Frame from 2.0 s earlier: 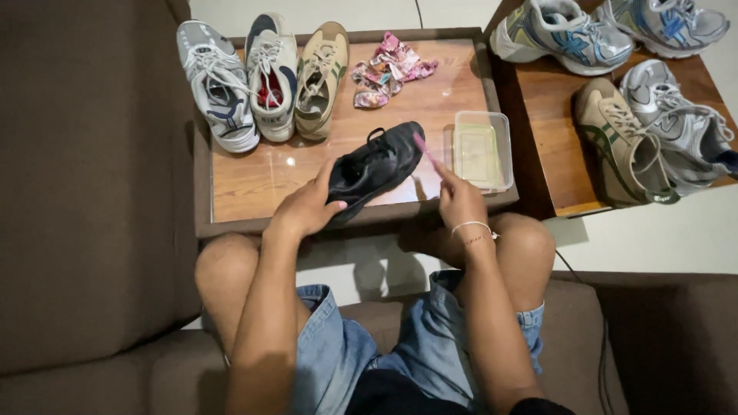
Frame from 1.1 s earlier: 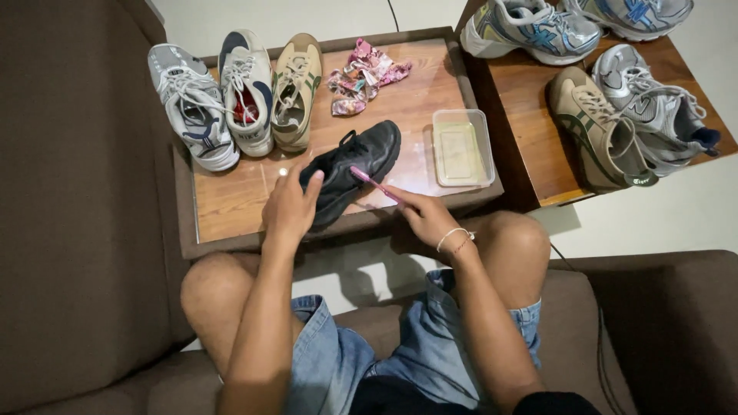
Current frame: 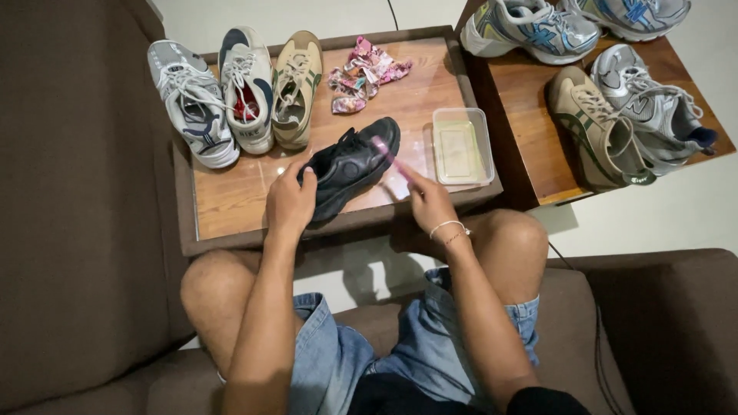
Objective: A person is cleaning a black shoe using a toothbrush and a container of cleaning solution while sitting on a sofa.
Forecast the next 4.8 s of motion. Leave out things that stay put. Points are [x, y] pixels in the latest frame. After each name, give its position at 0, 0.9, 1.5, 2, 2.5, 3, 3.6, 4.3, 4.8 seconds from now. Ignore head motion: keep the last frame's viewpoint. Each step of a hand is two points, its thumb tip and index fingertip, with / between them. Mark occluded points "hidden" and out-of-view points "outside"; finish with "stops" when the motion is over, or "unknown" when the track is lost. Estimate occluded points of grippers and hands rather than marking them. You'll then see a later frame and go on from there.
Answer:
pink toothbrush: [394, 161] [388, 171] [374, 185] [401, 158] [385, 182] [402, 166] [394, 172] [395, 173] [404, 166]
left hand: [309, 170]/[307, 163] [312, 168]/[309, 162] [307, 167]/[311, 178] [309, 161]/[308, 183] [305, 164]/[308, 183] [305, 165]/[310, 182] [307, 167]/[309, 183] [308, 168]/[311, 178] [309, 167]/[311, 177]
right hand: [409, 192]/[396, 168] [409, 195]/[395, 172] [401, 205]/[383, 183] [418, 195]/[405, 171] [413, 200]/[396, 179] [418, 193]/[405, 171] [417, 196]/[400, 175] [414, 191]/[399, 171] [419, 190]/[403, 171]

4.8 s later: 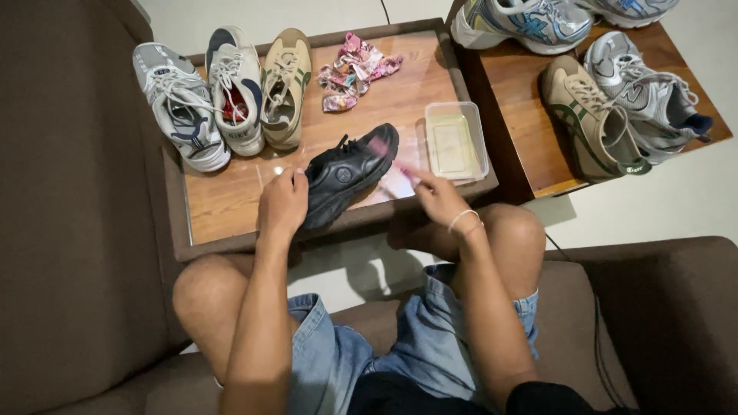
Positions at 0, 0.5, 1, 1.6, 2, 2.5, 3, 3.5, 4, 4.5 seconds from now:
black shoe: [348, 173] [347, 177] [336, 132] [347, 166] [351, 183] stops
pink toothbrush: [397, 163] [399, 162] [469, 152] [348, 185] [365, 184] [356, 201] [356, 195] [355, 195] [372, 189] [360, 199]
left hand: [299, 168]/[303, 177] [307, 180]/[303, 180] [283, 171]/[281, 154] [316, 199]/[283, 183] [326, 218]/[295, 200] outside outside [393, 367]/[379, 338] [264, 378]/[266, 370] [199, 325]/[201, 330]
right hand: [412, 187]/[396, 168] [417, 187]/[405, 167] [472, 187]/[471, 159] [382, 212]/[356, 188] [390, 214]/[370, 186] [381, 234]/[362, 205] [374, 228]/[361, 202] [375, 225]/[359, 200] [387, 221]/[374, 191] [380, 227]/[365, 202]

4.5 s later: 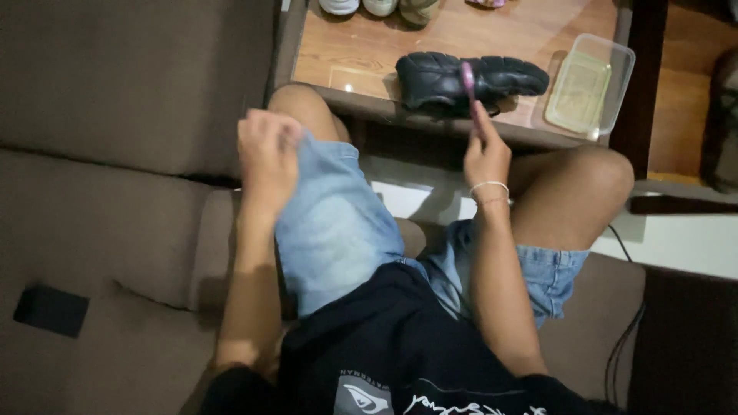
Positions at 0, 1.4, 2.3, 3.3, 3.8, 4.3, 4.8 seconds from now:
pink toothbrush: [473, 96] [455, 110] [514, 103] [509, 95] [496, 93] [485, 96] [474, 104]
left hand: [301, 126]/[296, 137] [349, 206]/[338, 217] [359, 205]/[348, 213] [351, 205]/[352, 188] [353, 204]/[354, 193] [354, 196]/[354, 201] [274, 91]/[273, 120]
right hand: [475, 135]/[477, 100] [460, 141]/[456, 113] [504, 142]/[513, 109] [506, 132]/[512, 91] [495, 129]/[500, 95] [487, 133]/[486, 101] [480, 141]/[479, 107]

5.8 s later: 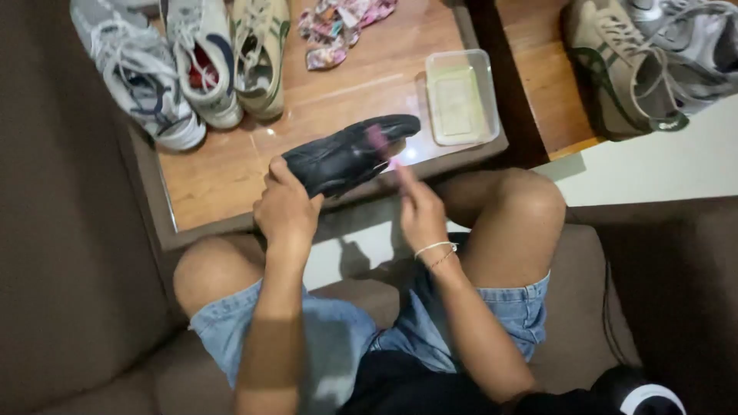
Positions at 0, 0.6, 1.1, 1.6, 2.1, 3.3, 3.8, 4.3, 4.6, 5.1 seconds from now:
pink toothbrush: [389, 154] [375, 169] [377, 171] [383, 156] [341, 194] [357, 173] [378, 159] [383, 152] [360, 172] [366, 179]
left hand: [318, 198]/[279, 166] [320, 199]/[280, 169] [318, 198]/[279, 168] [319, 197]/[277, 166] [322, 197]/[271, 161] [319, 200]/[258, 162] [319, 203]/[256, 165] [322, 203]/[259, 164] stops
right hand: [404, 196]/[395, 166] [392, 202]/[378, 175] [391, 204]/[377, 186] [399, 197]/[390, 170] [367, 219]/[346, 196] [378, 209]/[357, 183] [393, 198]/[384, 177] [396, 194]/[389, 165] [383, 206]/[366, 177] [383, 207]/[367, 186]

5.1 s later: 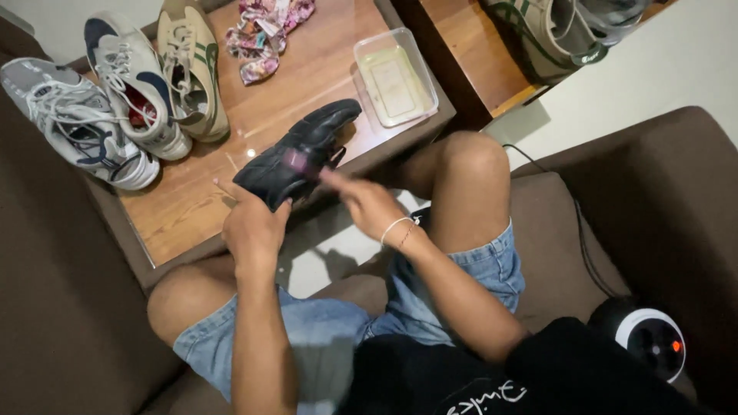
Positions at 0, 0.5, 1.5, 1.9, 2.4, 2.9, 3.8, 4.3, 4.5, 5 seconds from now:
pink toothbrush: [317, 173] [328, 144] [318, 162] [296, 206] [297, 179] [299, 177] [329, 159] [349, 139] [302, 201] [341, 144]
left hand: [287, 203]/[217, 181] [286, 207]/[219, 183] [284, 205]/[216, 182] [286, 216]/[215, 185] [273, 220]/[223, 182] stops
right hand: [340, 196]/[319, 179] [361, 183]/[339, 155] [343, 192]/[323, 171] [329, 221]/[297, 207] [331, 202]/[299, 181] [337, 203]/[306, 181] [358, 188]/[340, 171] [365, 174]/[353, 150] [334, 217]/[309, 203] [361, 177]/[348, 153]

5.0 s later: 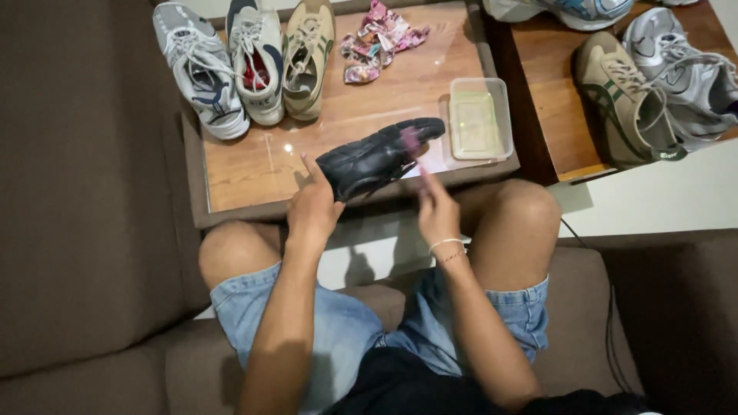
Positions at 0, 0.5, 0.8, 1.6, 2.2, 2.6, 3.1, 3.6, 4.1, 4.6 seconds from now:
pink toothbrush: [417, 159] [414, 159] [404, 168] [355, 179] [491, 132] [485, 138] [368, 191] [416, 154] [398, 161] [356, 199]
right hand: [424, 194]/[421, 169] [423, 196]/[418, 173] [418, 203]/[411, 183] [383, 212]/[365, 186] [486, 178]/[495, 141] [489, 171]/[488, 142] [397, 216]/[377, 200] [425, 193]/[418, 168] [419, 194]/[404, 163] [383, 221]/[358, 201]

